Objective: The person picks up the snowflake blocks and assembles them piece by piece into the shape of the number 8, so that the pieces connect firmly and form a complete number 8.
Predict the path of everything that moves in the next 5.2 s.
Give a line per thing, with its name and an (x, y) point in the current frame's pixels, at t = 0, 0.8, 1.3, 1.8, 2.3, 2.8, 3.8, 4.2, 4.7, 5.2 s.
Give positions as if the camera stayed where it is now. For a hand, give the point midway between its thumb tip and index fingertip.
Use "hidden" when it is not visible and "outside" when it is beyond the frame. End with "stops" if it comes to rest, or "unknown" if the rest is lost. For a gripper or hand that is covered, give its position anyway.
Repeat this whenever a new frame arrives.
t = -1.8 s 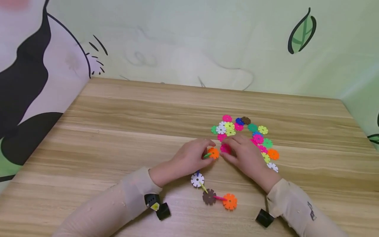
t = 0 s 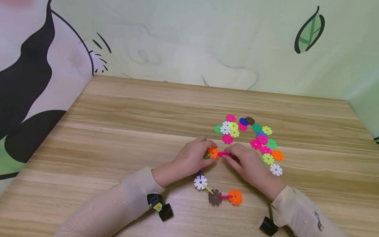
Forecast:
multicolored snowflake block chain: (201, 182) (199, 182) (198, 183) (208, 192) (210, 192) (210, 192) (209, 191) (208, 192) (203, 192) (199, 190)
pink snowflake block: (223, 154) (223, 155) (223, 155) (221, 154) (215, 152) (214, 152) (214, 152) (217, 153) stops
yellow snowflake block: (233, 126) (233, 126) (233, 126) (233, 126) (233, 126) (233, 126) (233, 144) (225, 153) stops
right hand: (218, 153) (221, 154) (217, 155) (216, 153) (232, 139) (228, 131) (230, 142) (222, 150) (224, 148) (223, 151)

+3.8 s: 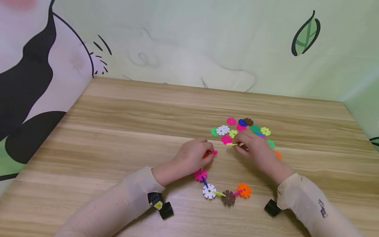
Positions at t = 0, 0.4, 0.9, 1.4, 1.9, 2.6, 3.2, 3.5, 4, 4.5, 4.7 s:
multicolored snowflake block chain: (209, 191) (208, 192) (204, 192) (199, 191) (200, 196) stops
pink snowflake block: (214, 153) (216, 154) (220, 155) (219, 155) (214, 157) (208, 157) (206, 157) stops
yellow snowflake block: (233, 144) (225, 153) (226, 152) (225, 154) (222, 154) (216, 156) (214, 156) stops
white snowflake block: (221, 131) (221, 131) (221, 131) (221, 131) (221, 131) (221, 131) (225, 130) (231, 128) (227, 153) (223, 155) (223, 155)
left hand: (209, 153) (211, 152) (214, 152) (215, 151) (218, 151) (212, 155) (211, 154) stops
right hand: (229, 142) (222, 151) (224, 148) (223, 151) (219, 147) (226, 132) (220, 128) (226, 128) (221, 152) (219, 157) (219, 156)

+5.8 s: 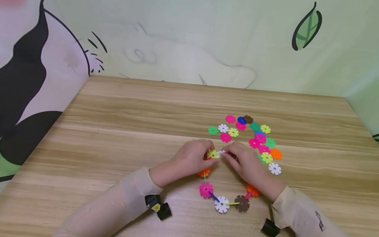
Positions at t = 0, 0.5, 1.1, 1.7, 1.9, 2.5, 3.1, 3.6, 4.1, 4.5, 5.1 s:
white snowflake block: (221, 153) (217, 155) (214, 153) (213, 152) (213, 152) (214, 152) (214, 153) (218, 153) (220, 154) stops
pink snowflake block: (261, 138) (261, 138) (261, 138) (259, 135) (259, 135) (261, 133) (237, 148) (228, 153) (229, 155) (230, 154) (227, 157)
right hand: (217, 152) (221, 147) (254, 137) (255, 136) (251, 133) (253, 132) (230, 143) (222, 148) (222, 149) (222, 148) (219, 150)

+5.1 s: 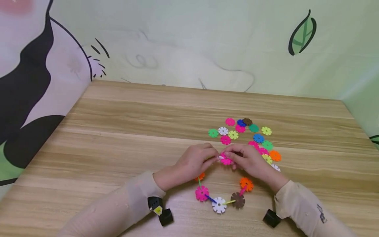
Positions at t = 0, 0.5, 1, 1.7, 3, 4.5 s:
white snowflake block: (220, 158) (212, 154) (209, 153) (209, 154) (207, 156) hidden
pink snowflake block: (226, 159) (220, 154) (215, 153) (215, 154) (214, 156) (207, 156)
light blue snowflake block: (259, 139) (259, 139) (258, 138) (226, 153) (220, 155) (215, 158)
pink snowflake block: (253, 145) (253, 145) (253, 145) (253, 145) (253, 145) (245, 141)
left hand: (215, 156) (211, 150) (212, 152) (213, 151) (211, 155) (211, 156)
right hand: (218, 152) (242, 138) (250, 136) (221, 153) (216, 155) (237, 140)

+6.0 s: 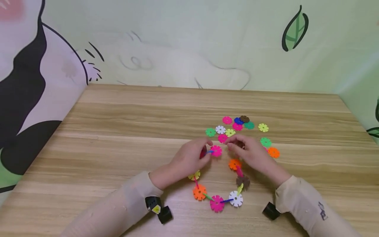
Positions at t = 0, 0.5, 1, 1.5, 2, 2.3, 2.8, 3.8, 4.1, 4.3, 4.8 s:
multicolored snowflake block chain: (236, 199) (234, 195) (232, 193) (233, 193) (233, 194) (233, 193) (233, 194) (232, 194) (232, 193) stops
pink snowflake block: (197, 183) (193, 186) stops
yellow snowflake block: (194, 175) (189, 177) (188, 177) stops
pink snowflake block: (203, 153) (200, 157) (197, 161) (194, 165) (195, 163) (195, 165) (194, 166) (194, 167) (195, 167) (193, 167) (192, 169)
light blue snowflake block: (210, 151) (203, 155) (200, 154) (200, 154) (200, 159) (201, 157) (201, 154) (202, 156) (202, 155) (200, 155) hidden
pink snowflake block: (216, 151) (210, 153) (206, 152) (205, 153) (206, 154) (205, 153) (206, 153) (207, 156) (207, 154) (205, 153) (201, 150)
yellow snowflake block: (265, 156) (265, 156) (264, 156) (260, 149) (237, 139) (222, 142) (218, 144) (214, 152) (213, 151) (211, 148) (208, 147)
right hand: (222, 142) (247, 145) (255, 156) (252, 148) (232, 138) (220, 140) (217, 142) (211, 149) (211, 148) (211, 145) (213, 157)

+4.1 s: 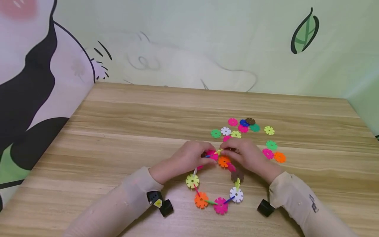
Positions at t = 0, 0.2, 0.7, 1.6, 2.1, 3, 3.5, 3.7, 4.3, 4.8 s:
multicolored snowflake block chain: (236, 195) (238, 195) (236, 193) (242, 188) (241, 189) (241, 189) (240, 191) (245, 188) (242, 196) (237, 196)
pink snowflake block: (197, 192) (198, 191) (196, 189) (204, 197) (202, 198) (201, 200) (201, 202) (209, 207) (200, 201) (196, 199)
yellow snowflake block: (192, 182) (192, 181) (190, 180) (195, 191) (194, 191) (193, 194) (193, 196) (200, 201) (192, 193) (189, 191)
white snowflake block: (195, 172) (194, 172) (192, 171) (194, 179) (192, 179) (191, 182) (192, 184) (197, 189) (191, 181) (189, 180)
pink snowflake block: (200, 168) (198, 168) (197, 170) (194, 173) (192, 175) (192, 178) (192, 178) (195, 181) (193, 175) (192, 175)
pink snowflake block: (213, 155) (210, 154) (206, 151) (203, 154) (206, 158) (207, 162) (207, 164) (207, 163) (206, 164) (205, 160)
yellow snowflake block: (219, 152) (216, 149) (213, 149) (210, 152) (211, 155) (212, 160) (213, 161) (215, 162) (211, 154) (210, 155)
left hand: (212, 155) (209, 154) (210, 149) (208, 151) (210, 156) (211, 161) (210, 163) (212, 163) (207, 153) (208, 157)
right hand: (216, 149) (216, 146) (217, 158) (223, 153) (220, 157) (219, 157) (219, 159) (219, 158) (224, 161) (229, 134)

